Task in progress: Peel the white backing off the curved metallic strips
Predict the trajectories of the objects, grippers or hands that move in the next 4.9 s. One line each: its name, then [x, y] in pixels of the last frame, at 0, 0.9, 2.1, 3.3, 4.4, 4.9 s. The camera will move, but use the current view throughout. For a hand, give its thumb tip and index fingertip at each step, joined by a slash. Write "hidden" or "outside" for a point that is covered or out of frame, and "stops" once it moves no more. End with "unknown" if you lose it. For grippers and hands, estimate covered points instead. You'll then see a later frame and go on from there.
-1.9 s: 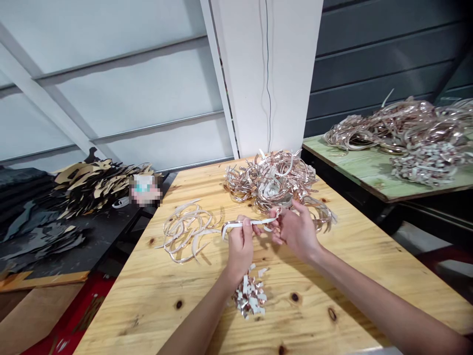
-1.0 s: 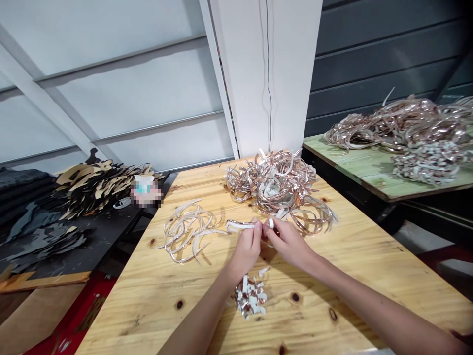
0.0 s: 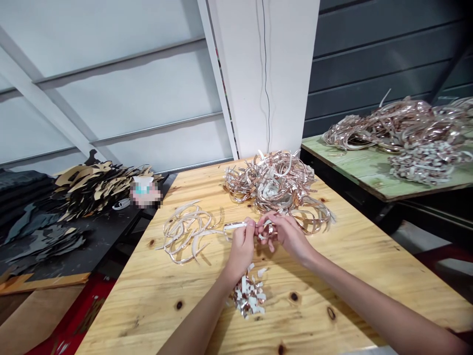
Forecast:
curved metallic strip: [231, 228] [230, 230] [238, 240] [197, 221] hidden hidden
white backing ribbon: [269, 229] [271, 227] [270, 233] [252, 272] [258, 266] [258, 266]
curved metallic strip: hidden hidden hidden hidden [295, 206] [272, 218]
left hand: [254, 219]/[260, 235] [257, 220]/[261, 237] [256, 222]/[259, 226] [206, 209]/[215, 214] [244, 220]/[250, 229] [260, 229]/[261, 217]
right hand: [267, 217]/[261, 223] [269, 227]/[263, 225] [263, 222]/[263, 224] [246, 284]/[231, 255] [289, 203]/[296, 216] [275, 217]/[276, 231]

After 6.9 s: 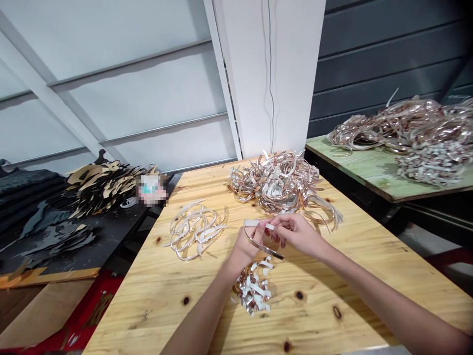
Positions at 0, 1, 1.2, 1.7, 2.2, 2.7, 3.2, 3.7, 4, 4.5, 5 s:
curved metallic strip: [250, 237] [249, 235] [254, 238] [258, 238] [261, 238] [265, 241] [252, 237] [244, 223] [248, 221] [257, 229] [259, 228]
left hand: [266, 221]/[265, 246] [263, 219]/[272, 226] [264, 221]/[273, 222] [263, 226]/[270, 224] [266, 228]/[274, 217] [270, 228]/[277, 219] [261, 219]/[267, 236] [261, 219]/[261, 239] [265, 223]/[262, 236] [265, 225]/[264, 239] [259, 220]/[262, 234]
right hand: [269, 227]/[268, 234] [269, 223]/[269, 228] [269, 225]/[268, 226] [266, 224]/[268, 224] [268, 222]/[271, 226] [274, 225]/[277, 230] [271, 226]/[270, 230] [268, 231]/[266, 239] [264, 234]/[269, 243] [270, 234]/[271, 240] [278, 221]/[281, 232]

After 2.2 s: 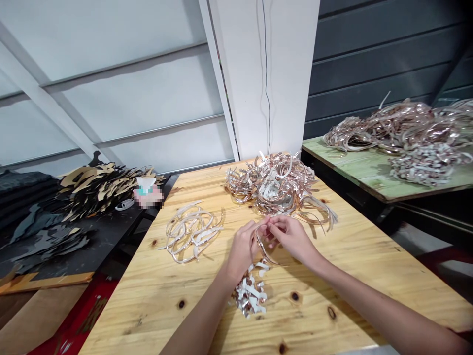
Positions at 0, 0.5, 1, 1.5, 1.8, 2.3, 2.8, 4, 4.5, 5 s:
curved metallic strip: [257, 240] [261, 243] [248, 239] [240, 224] [244, 223] [253, 231] stops
white backing ribbon: hidden hidden hidden hidden hidden [264, 234] [269, 228] [269, 226] [274, 225] [273, 227]
left hand: [263, 230]/[270, 219] [266, 229]/[273, 220] [257, 221]/[263, 238] [257, 221]/[257, 241] [261, 225]/[258, 238] [261, 227]/[260, 241] [255, 222]/[259, 236] [260, 222]/[265, 237] [257, 221]/[264, 239] unknown
right hand: [264, 224]/[267, 228] [270, 227]/[273, 231] [267, 228]/[267, 231] [264, 233]/[262, 240] [260, 236]/[265, 244] [266, 236]/[266, 242] [273, 222]/[277, 234] [271, 219]/[277, 228] [277, 215]/[283, 226] [275, 217]/[281, 228]

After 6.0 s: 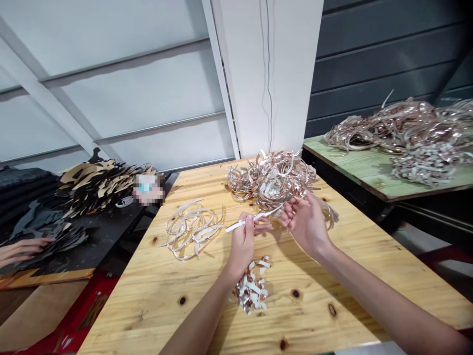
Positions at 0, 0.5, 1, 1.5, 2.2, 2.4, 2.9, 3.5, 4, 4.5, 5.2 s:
curved metallic strip: [248, 222] [249, 232] [248, 240] [245, 234] [253, 232] [253, 232] [251, 233] [245, 233] [246, 233] [245, 240] [228, 242]
white backing ribbon: [273, 211] [277, 223] [280, 220] [276, 217] [278, 226] [279, 224] [285, 212] [282, 208] [274, 220] [274, 218] [266, 241]
left hand: [253, 216]/[259, 223] [264, 224]/[267, 234] [263, 223]/[267, 240] [257, 218]/[264, 232] [273, 227]/[285, 237] [271, 226]/[279, 240] [270, 226]/[274, 238] [258, 224]/[266, 228] [266, 227]/[264, 236] unknown
right hand: [298, 194]/[296, 205] [267, 223]/[273, 235] [269, 222]/[276, 235] [280, 208]/[290, 220] [279, 220]/[289, 232] [282, 215]/[293, 227] [293, 203]/[305, 213] [274, 211]/[280, 212] [265, 227]/[271, 237] [267, 222]/[274, 232] [262, 235]/[272, 240]

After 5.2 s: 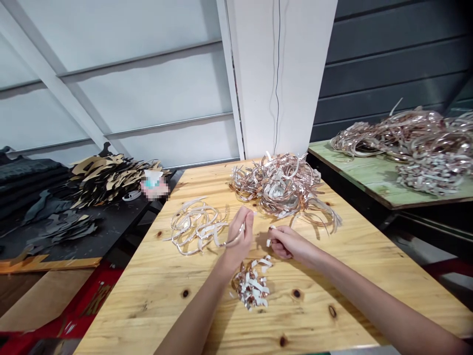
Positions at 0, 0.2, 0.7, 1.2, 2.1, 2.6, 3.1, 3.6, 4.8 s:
curved metallic strip: [233, 239] [221, 221] hidden hidden hidden hidden hidden hidden hidden
white backing ribbon: [269, 241] [261, 245] [251, 285] hidden hidden hidden hidden hidden hidden
curved metallic strip: hidden hidden hidden [292, 208] [272, 236] [263, 228] [258, 222] [258, 224] [245, 244]
left hand: [252, 214]/[253, 227] [236, 204]/[238, 213] [210, 194]/[222, 191] [241, 204]/[246, 209] [271, 232]/[269, 212] [249, 220]/[256, 215] [249, 217]/[251, 209] [256, 224]/[261, 218] [272, 228]/[270, 232]
right hand: [265, 234]/[275, 240] [259, 257]/[264, 258] [255, 298]/[235, 285] [284, 211]/[286, 205] [272, 233]/[265, 235] [272, 222]/[272, 230] [273, 229]/[266, 226] [279, 222]/[271, 211] [273, 226]/[271, 228]

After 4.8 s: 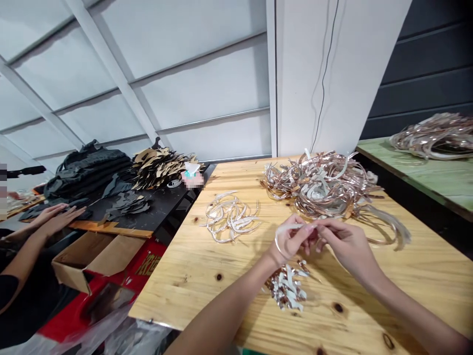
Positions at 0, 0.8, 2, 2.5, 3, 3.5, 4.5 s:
curved metallic strip: [280, 240] [293, 251] [301, 256] [301, 251] [309, 258] [317, 260] [292, 210]
left hand: [315, 228]/[309, 232] [307, 222]/[304, 237] [312, 225]/[313, 236] [308, 221]/[308, 233] [311, 227]/[311, 237] [315, 232]/[315, 240] [304, 214]/[298, 239]
right hand: [315, 226]/[311, 228] [312, 222]/[301, 222] [313, 222]/[315, 228] [313, 218]/[309, 221] [311, 224]/[309, 229] [313, 229]/[313, 233] [316, 223]/[313, 230]

